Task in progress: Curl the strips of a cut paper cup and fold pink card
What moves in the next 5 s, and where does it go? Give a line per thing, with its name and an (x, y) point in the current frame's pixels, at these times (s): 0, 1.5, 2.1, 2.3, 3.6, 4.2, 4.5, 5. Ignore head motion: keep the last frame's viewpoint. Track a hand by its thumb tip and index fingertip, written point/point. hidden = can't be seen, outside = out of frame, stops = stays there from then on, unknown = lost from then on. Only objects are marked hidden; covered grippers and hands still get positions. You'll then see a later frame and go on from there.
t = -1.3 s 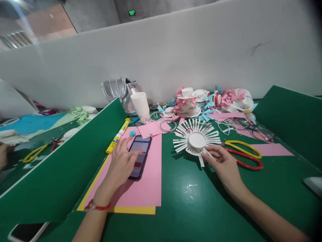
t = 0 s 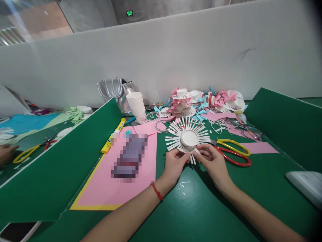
white paper cup cut into radiating strips: (189, 139) (188, 140) (181, 139) (182, 139) (188, 142) stops
right hand: (194, 153)/(198, 149) (193, 154)/(196, 145) (193, 160)/(188, 152) (194, 157)/(189, 155) (195, 153)/(197, 156) (198, 153)/(195, 150) (195, 154)/(193, 151) (199, 150)/(198, 147)

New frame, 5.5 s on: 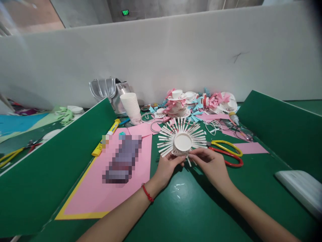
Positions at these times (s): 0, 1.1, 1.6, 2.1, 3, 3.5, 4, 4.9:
right hand: (189, 155)/(190, 156) (189, 155)/(193, 156) (187, 159)/(191, 150) (188, 157)/(194, 149) (188, 157)/(190, 154) (186, 158)/(186, 159) stops

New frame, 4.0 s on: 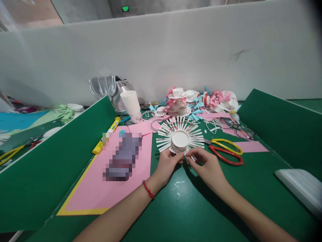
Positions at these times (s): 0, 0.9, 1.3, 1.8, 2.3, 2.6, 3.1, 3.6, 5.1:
white paper cup cut into radiating strips: (180, 140) (180, 140) (186, 142) (188, 140) (183, 139) (182, 140) (183, 141) (183, 141) (181, 141)
right hand: (187, 157)/(186, 157) (190, 157)/(188, 158) (192, 154)/(191, 157) (190, 153)/(192, 156) (189, 154)/(190, 150) (190, 154)/(190, 151) (190, 153)/(192, 152) (189, 153)/(191, 155) (188, 154)/(191, 148)

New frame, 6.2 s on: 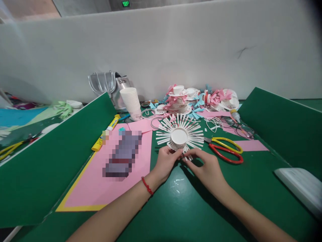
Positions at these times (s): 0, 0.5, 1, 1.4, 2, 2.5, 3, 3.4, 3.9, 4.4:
white paper cup cut into radiating strips: (179, 138) (186, 141) (188, 138) (188, 139) (180, 137) (182, 138) (179, 136) (178, 136) (181, 138) (185, 140)
left hand: (185, 150)/(184, 152) (186, 153)/(185, 155) (192, 155)/(190, 153) (188, 154)/(187, 155) (185, 151)/(183, 154) (185, 150)/(183, 153) (186, 149)/(185, 152) (184, 149)/(184, 153) (185, 150)/(183, 154) (187, 153)/(186, 155)
right hand: (187, 159)/(184, 158) (189, 153)/(190, 156) (190, 152)/(194, 150) (190, 151)/(192, 150) (192, 149)/(203, 142) (191, 151)/(201, 141) (186, 155)/(185, 154) (185, 161)/(184, 154) (189, 156)/(187, 158) (189, 151)/(192, 154)

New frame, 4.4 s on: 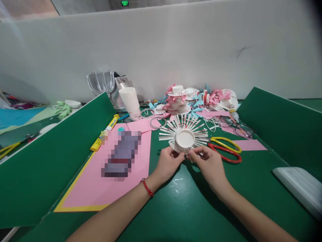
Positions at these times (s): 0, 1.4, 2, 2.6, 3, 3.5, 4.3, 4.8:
white paper cup cut into radiating strips: (184, 139) (186, 140) (197, 153) (198, 151) (198, 148) (195, 150) (187, 137) (181, 134)
left hand: (186, 153)/(185, 155) (182, 149)/(184, 152) (182, 150)/(181, 157) (182, 147)/(181, 152) (181, 146)/(179, 151) (181, 147)/(178, 151) (195, 162)/(186, 175) (187, 146)/(185, 138)
right hand: (188, 151)/(191, 154) (203, 139)/(208, 136) (191, 134)/(191, 139) (193, 132)/(192, 137) (206, 121)/(203, 120) (192, 132)/(191, 135) (198, 131)/(200, 131) (195, 135)/(195, 135)

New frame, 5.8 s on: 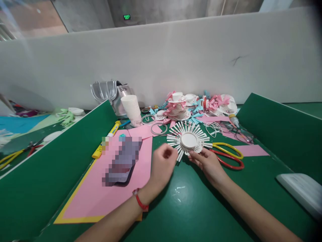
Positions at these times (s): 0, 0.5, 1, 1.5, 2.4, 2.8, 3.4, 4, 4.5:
white paper cup cut into radiating strips: (189, 141) (189, 141) (186, 145) stops
left hand: (176, 151)/(175, 155) (185, 157)/(175, 155) (185, 159)/(184, 158) (184, 159)/(184, 161) (184, 158)/(181, 160) (182, 155)/(180, 157) (182, 156)/(181, 159) (183, 160)/(184, 159) (184, 159)/(183, 159)
right hand: (189, 152)/(190, 149) (190, 152)/(190, 149) (187, 156)/(187, 151) (187, 156)/(187, 153) (184, 159)/(186, 157) (184, 159)/(185, 156) (184, 160)/(186, 154) (184, 160)/(186, 156) (184, 160)/(188, 157)

